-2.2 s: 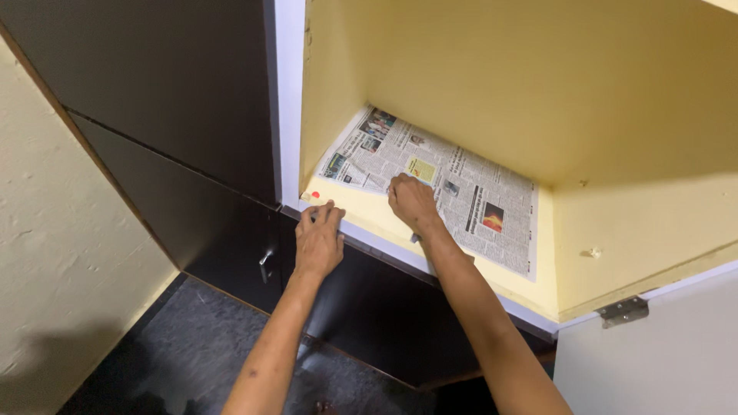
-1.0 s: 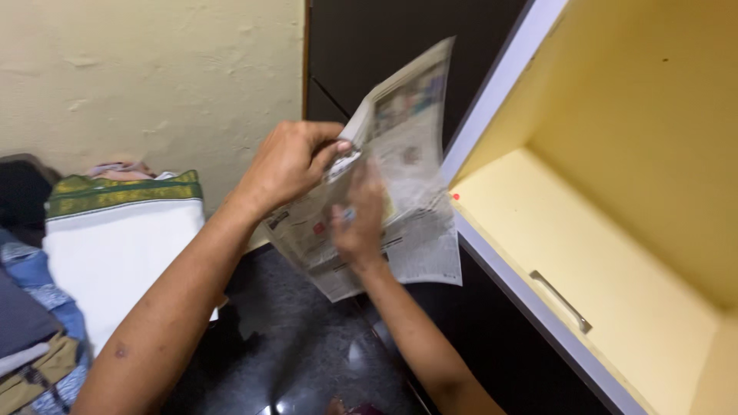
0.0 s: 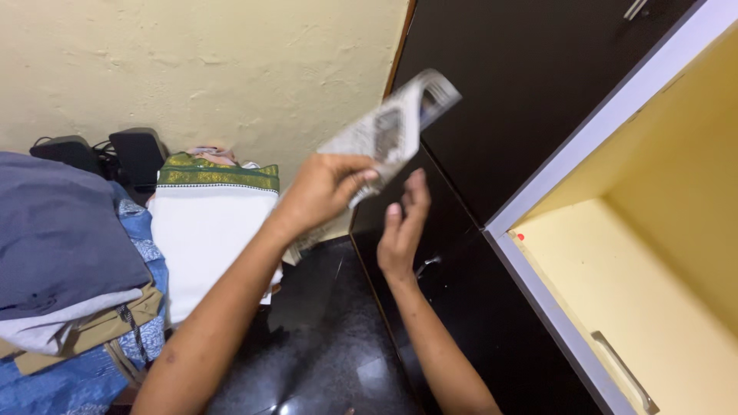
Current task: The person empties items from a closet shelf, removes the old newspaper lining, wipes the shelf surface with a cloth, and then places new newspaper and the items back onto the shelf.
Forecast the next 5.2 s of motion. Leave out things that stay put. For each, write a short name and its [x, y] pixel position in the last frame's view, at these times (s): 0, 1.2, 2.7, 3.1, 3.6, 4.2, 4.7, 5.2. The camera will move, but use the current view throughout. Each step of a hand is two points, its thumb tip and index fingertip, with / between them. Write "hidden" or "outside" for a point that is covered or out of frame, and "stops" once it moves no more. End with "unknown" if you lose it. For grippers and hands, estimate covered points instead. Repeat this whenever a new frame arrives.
newspaper sheet: [363, 156] [129, 236] [63, 322] [63, 322] [63, 322] hidden hidden hidden
pink checked wiping cloth: [212, 154] hidden [156, 164] [196, 122] [433, 192] [670, 338] [563, 259] [595, 250]
left hand: [374, 173]/[378, 163] outside [177, 193]/[162, 176] [212, 158]/[193, 131] [416, 197]/[440, 180] [557, 269]/[574, 267] [564, 241]/[570, 221] [560, 240]/[559, 228]
right hand: [385, 207]/[403, 180] [178, 258]/[171, 227] [199, 165]/[191, 164] [255, 138]/[232, 121] [431, 188]/[454, 155] [694, 318]/[728, 318] [542, 272]/[542, 252] [574, 231]/[589, 220]

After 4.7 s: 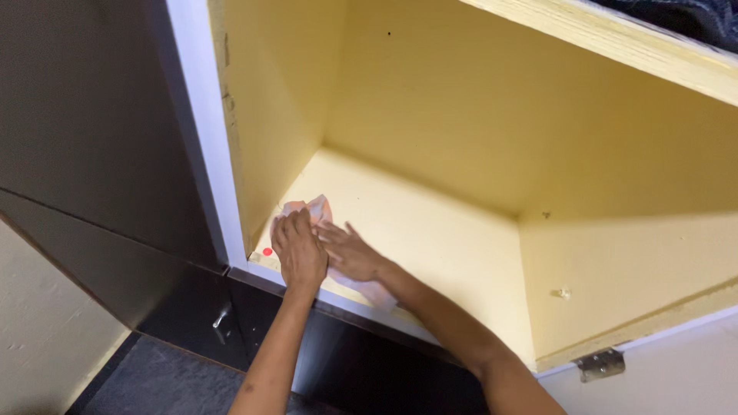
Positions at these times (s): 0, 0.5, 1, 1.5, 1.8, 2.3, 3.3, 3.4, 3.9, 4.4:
pink checked wiping cloth: [329, 242] [362, 203] [452, 242] [478, 296] [506, 340] [400, 298] [397, 224] [357, 225] [282, 61] [296, 61]
loose metal cabinet handle: [410, 303] [410, 303] [410, 303] [429, 304] [380, 235] [358, 226] [343, 273] [326, 268] stops
left hand: [312, 230]/[303, 208] [314, 228]/[307, 216] [325, 239]/[324, 234] [419, 302]/[412, 298] [374, 255]/[371, 259] [343, 240]/[341, 243] [334, 229]/[339, 227] [325, 207]/[328, 199] [267, 116]/[246, 72] [285, 115]/[244, 64]
right hand: [331, 259]/[320, 239] [342, 194]/[347, 175] [437, 227]/[449, 213] [478, 286]/[475, 280] [492, 317]/[499, 313] [394, 289]/[398, 283] [364, 227]/[371, 204] [330, 243]/[324, 216] [285, 118]/[289, 79] [278, 42]/[282, 21]

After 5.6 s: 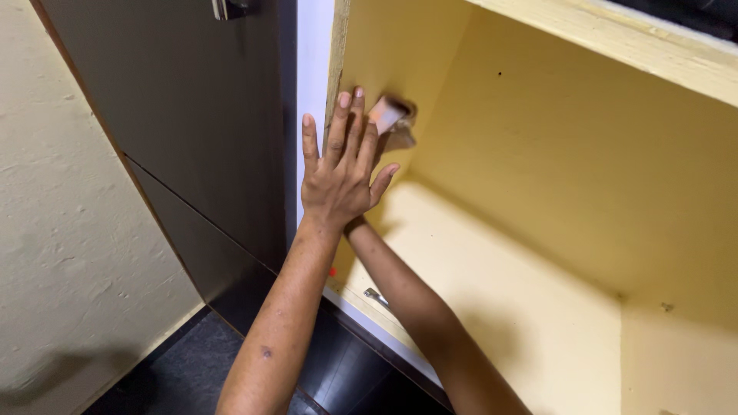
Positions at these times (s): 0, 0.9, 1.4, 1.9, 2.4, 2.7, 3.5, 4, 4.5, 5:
pink checked wiping cloth: [392, 121] [551, 189] [689, 250] [656, 246] [512, 179] [584, 244] [556, 292] [645, 375] outside outside
left hand: [398, 159]/[364, 123] [411, 172]/[397, 150] [531, 236]/[514, 208] [532, 231]/[513, 203] [531, 240]/[511, 213] [523, 244]/[503, 219] [573, 281]/[561, 260] [662, 368]/[645, 342] outside/[690, 391] [606, 409]/[600, 385]
right hand: [328, 167]/[317, 148] [575, 172]/[591, 163] [613, 192]/[626, 180] [681, 192]/[691, 193] [505, 180]/[506, 169] [598, 221]/[605, 212] [509, 285]/[512, 274] [633, 381]/[626, 372] outside outside

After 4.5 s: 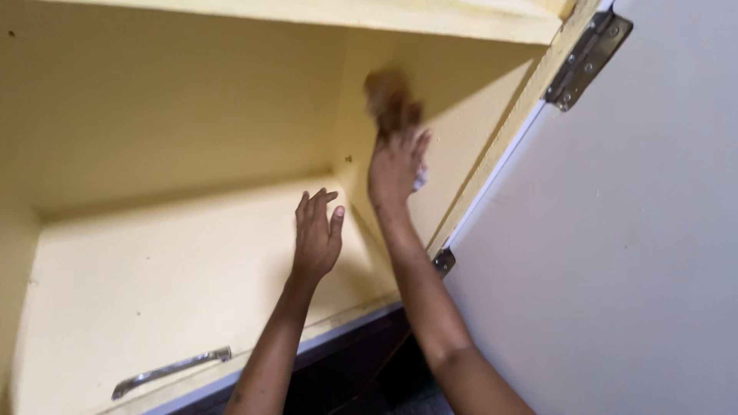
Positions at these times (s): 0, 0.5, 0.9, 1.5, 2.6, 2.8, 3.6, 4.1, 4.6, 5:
pink checked wiping cloth: [395, 115] [393, 79] [351, 129] [346, 176] [358, 287] [315, 316] [311, 354] [196, 410] outside outside
left hand: [341, 210]/[333, 195] [313, 250]/[304, 237] [321, 254]/[307, 243] [323, 255]/[310, 246] [269, 311]/[277, 303] [243, 353]/[256, 341] outside outside outside outside
right hand: [389, 139]/[389, 108] [382, 105]/[389, 67] [352, 145]/[342, 123] [324, 187]/[330, 179] [359, 294]/[362, 299] [313, 323]/[315, 334] [305, 368]/[297, 350] outside outside outside

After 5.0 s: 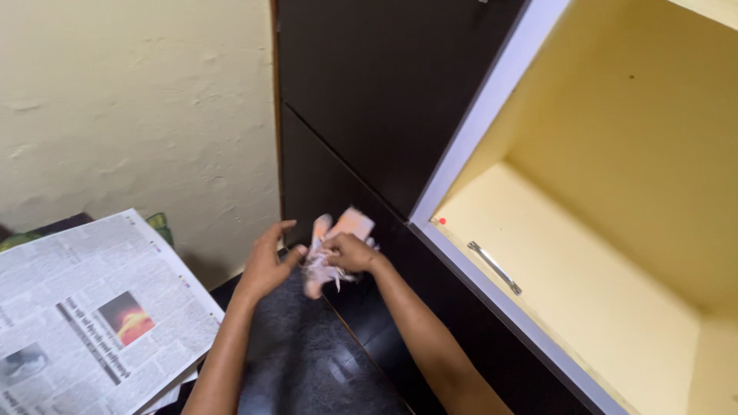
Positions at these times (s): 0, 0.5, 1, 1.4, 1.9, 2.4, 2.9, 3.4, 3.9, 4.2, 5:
newspaper sheet: [81, 323] [81, 323] [81, 323] [81, 323] [35, 335] [71, 289] [409, 212] [575, 226] [593, 217] [579, 215] [587, 217]
pink checked wiping cloth: [337, 248] [246, 269] [148, 171] [120, 211] stops
left hand: [294, 243]/[289, 223] [229, 239]/[215, 228] [170, 296]/[142, 282] [66, 316]/[22, 309] outside [10, 265]/[12, 231] [359, 184]/[372, 163] [543, 158]/[562, 162] [559, 146]/[576, 115] [555, 226]/[564, 211] [537, 235]/[539, 226]
right hand: [327, 265]/[321, 257] [243, 287]/[236, 242] [146, 186]/[153, 148] [168, 256]/[160, 232] [202, 243]/[213, 208] [228, 195]/[218, 181] [496, 194]/[489, 183] [704, 255]/[701, 243] [687, 281]/[686, 272] [673, 280]/[675, 271] [561, 226]/[577, 212]

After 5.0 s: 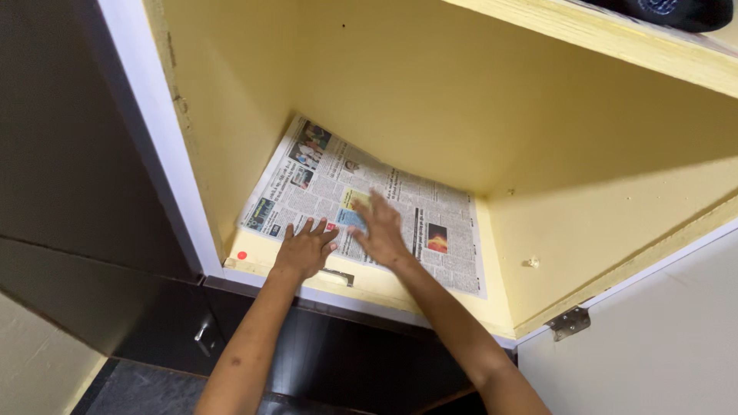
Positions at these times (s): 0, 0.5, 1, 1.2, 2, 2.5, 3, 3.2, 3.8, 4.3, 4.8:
newspaper sheet: [367, 205] [330, 232] stops
stack of folded blue, grey and khaki clothes: hidden hidden hidden hidden outside outside outside outside outside outside [333, 243]
left hand: [334, 246]/[335, 231] [203, 290]/[201, 275] outside outside unknown
right hand: [352, 223]/[361, 199] [215, 282]/[203, 262] outside outside unknown

